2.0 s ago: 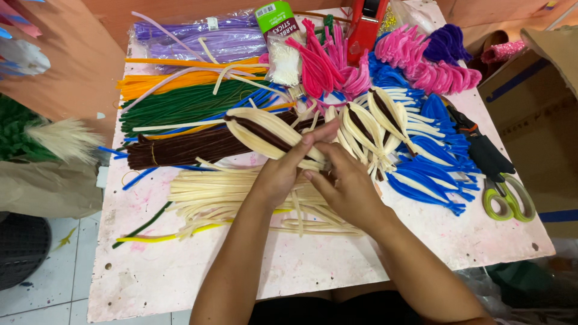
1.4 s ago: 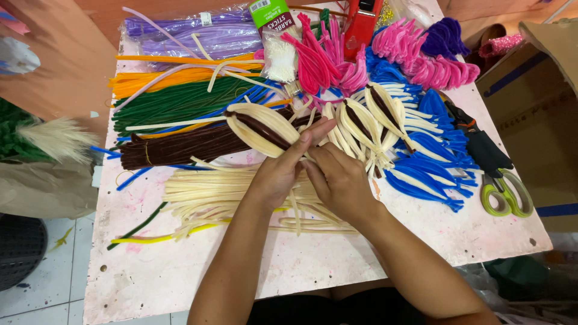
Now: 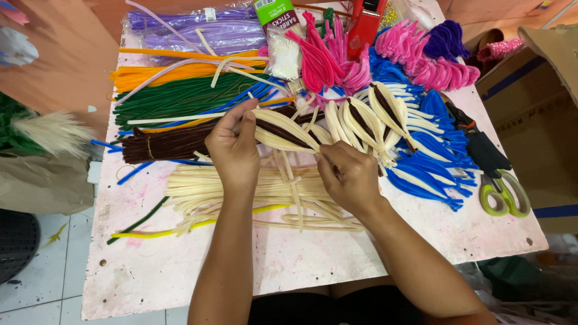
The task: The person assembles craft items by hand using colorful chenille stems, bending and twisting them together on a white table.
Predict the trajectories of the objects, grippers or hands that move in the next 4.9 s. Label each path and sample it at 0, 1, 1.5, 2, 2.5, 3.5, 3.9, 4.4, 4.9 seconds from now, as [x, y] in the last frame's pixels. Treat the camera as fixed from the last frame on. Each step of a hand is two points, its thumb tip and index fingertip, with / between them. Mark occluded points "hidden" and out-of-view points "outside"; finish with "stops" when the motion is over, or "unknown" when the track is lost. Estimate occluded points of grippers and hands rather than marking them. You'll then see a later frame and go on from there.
cream and brown chenille petal: [282, 133] [268, 196] [277, 219] [280, 217] [285, 213] [319, 195] [304, 217] [367, 199] [322, 259]
left hand: [249, 112]/[252, 99] [313, 179]/[315, 187] [321, 198]/[325, 204] [314, 194]/[319, 198] [326, 183]/[329, 182] [329, 207]/[328, 213] [333, 178]/[340, 179] [367, 214]/[370, 214] [360, 239]/[357, 258]
right hand: [318, 153]/[316, 152] [321, 180]/[319, 177] [328, 193]/[333, 197] [345, 185]/[343, 185] [351, 186]/[352, 186] [327, 196]/[334, 192] [345, 184]/[340, 180] [369, 204]/[363, 200] [386, 238]/[363, 219]

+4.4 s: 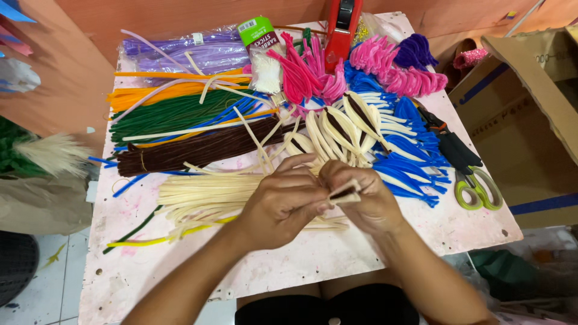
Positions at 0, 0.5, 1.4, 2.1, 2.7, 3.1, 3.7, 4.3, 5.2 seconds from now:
cream and brown chenille petal: [334, 193] [294, 247] [328, 184] [325, 188] [274, 199] [279, 179] [285, 147] [286, 156] [311, 157]
left hand: [331, 204]/[336, 206] [329, 229]/[328, 247] [326, 194]/[329, 192] [316, 192]/[312, 195] [320, 207]/[317, 210] [300, 209]/[300, 210] [302, 143]/[305, 129] [265, 139]/[272, 130] [303, 155]/[299, 153]
right hand: [337, 198]/[335, 196] [346, 223]/[330, 210] [337, 184]/[337, 172] [323, 193]/[326, 191] [331, 214]/[327, 224] [316, 203]/[326, 213] [312, 175]/[309, 193] [308, 170]/[308, 192] [314, 162]/[313, 167]

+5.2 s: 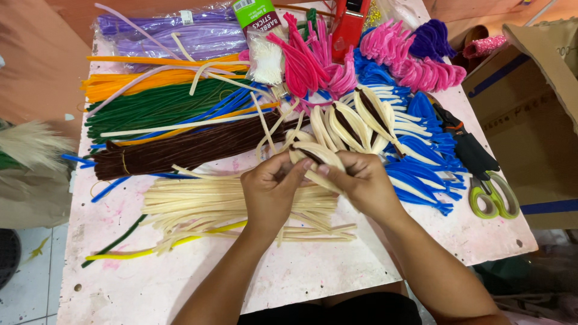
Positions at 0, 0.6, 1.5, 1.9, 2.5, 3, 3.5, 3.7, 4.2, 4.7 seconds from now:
cream and brown chenille petal: [318, 163] [312, 164] [297, 163] [288, 166] [298, 151] [289, 163] [314, 147] [366, 109] [361, 130] [361, 130]
left hand: [309, 162]/[305, 159] [300, 157]/[298, 165] [285, 152]/[285, 169] [321, 164]/[334, 154] [261, 136]/[261, 110] [256, 139]/[270, 125] [259, 144]/[264, 132] [234, 145]/[235, 137] [252, 227]/[245, 223] [249, 272]/[247, 274]
right hand: [320, 169]/[320, 175] [319, 166]/[318, 161] [315, 175]/[310, 174] [313, 179]/[310, 194] [327, 170]/[320, 181] [321, 177]/[311, 190] [348, 157]/[343, 158] [380, 132]/[380, 131] [307, 212]/[306, 203] [298, 221]/[296, 216]

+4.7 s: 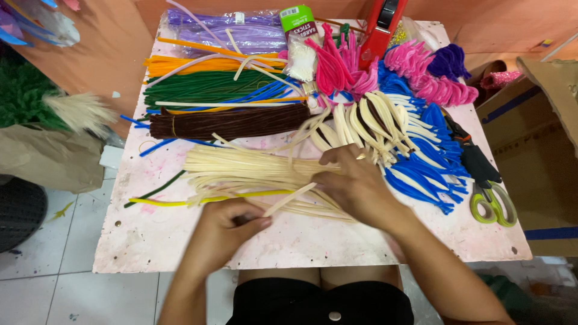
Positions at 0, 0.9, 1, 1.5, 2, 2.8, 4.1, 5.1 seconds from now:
cream chenille stem: [291, 199] [311, 139] [312, 139] [316, 142] [325, 142] [317, 155] [285, 232] [285, 232]
left hand: [270, 221]/[267, 223] [316, 169]/[318, 166] [318, 171]/[319, 168] [323, 178]/[320, 177] [323, 177]/[318, 182] [321, 175]/[324, 170] [238, 185]/[239, 173] [284, 162]/[282, 157]
right hand: [317, 185]/[316, 182] [323, 167]/[313, 171] [323, 168]/[315, 165] [326, 187]/[315, 166] [326, 189]/[320, 180] [324, 190]/[317, 196] [334, 187]/[334, 181] [360, 168]/[349, 167]

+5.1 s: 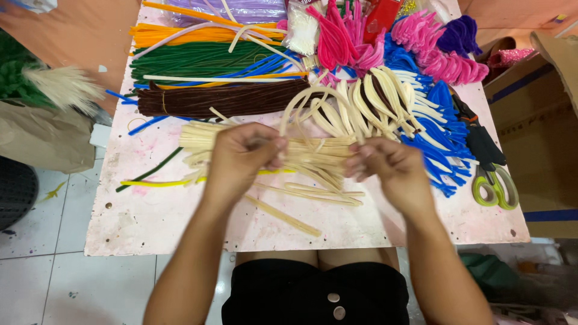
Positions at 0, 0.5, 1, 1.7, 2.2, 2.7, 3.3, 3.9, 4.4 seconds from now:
cream chenille stem: [318, 90] [315, 127] [306, 149] [305, 178] [275, 199] stops
cream chenille stem: hidden hidden hidden hidden hidden hidden [319, 153] [360, 159] [340, 124]
left hand: [283, 143]/[282, 138] [299, 125]/[293, 123] [284, 114]/[298, 118] [289, 145]/[275, 139] [231, 157]/[229, 150] [285, 155]/[285, 154] [289, 160]/[287, 158] [271, 154]/[282, 156] [250, 131]/[256, 150]
right hand: [364, 151]/[352, 149] [320, 167]/[305, 168] [325, 197]/[322, 210] [334, 226]/[326, 239] [317, 205]/[313, 197] [331, 165]/[334, 160] [345, 155]/[349, 152] [397, 166]/[398, 158] [437, 149]/[432, 149]

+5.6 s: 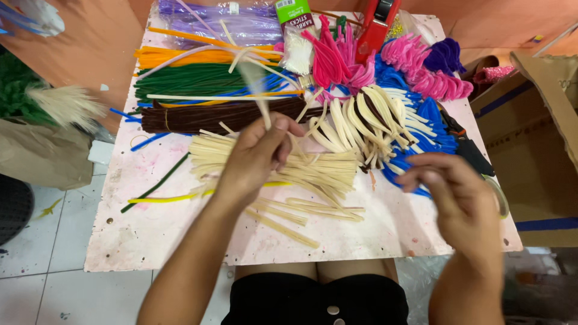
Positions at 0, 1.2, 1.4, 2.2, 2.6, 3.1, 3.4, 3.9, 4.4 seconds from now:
cream chenille stem: [257, 95] [319, 136] [309, 144] [294, 200] [294, 211] [281, 205] [281, 206] [281, 206] hidden
cream chenille stem: hidden hidden hidden hidden hidden hidden hidden [324, 151] [331, 138]
left hand: [284, 121]/[299, 134] [296, 130]/[311, 138] [288, 140]/[303, 146] [271, 172]/[265, 170] [261, 179]/[265, 175] [223, 187]/[221, 173] [246, 176]/[251, 171] [254, 140]/[254, 140] [325, 181]/[331, 173]
right hand: [429, 172]/[413, 161] [319, 181]/[310, 184] [312, 188]/[306, 191] [326, 238]/[327, 256] [322, 242]/[324, 260] [316, 227]/[315, 229] [337, 190]/[340, 176] [405, 167]/[390, 163] [339, 186]/[331, 188]

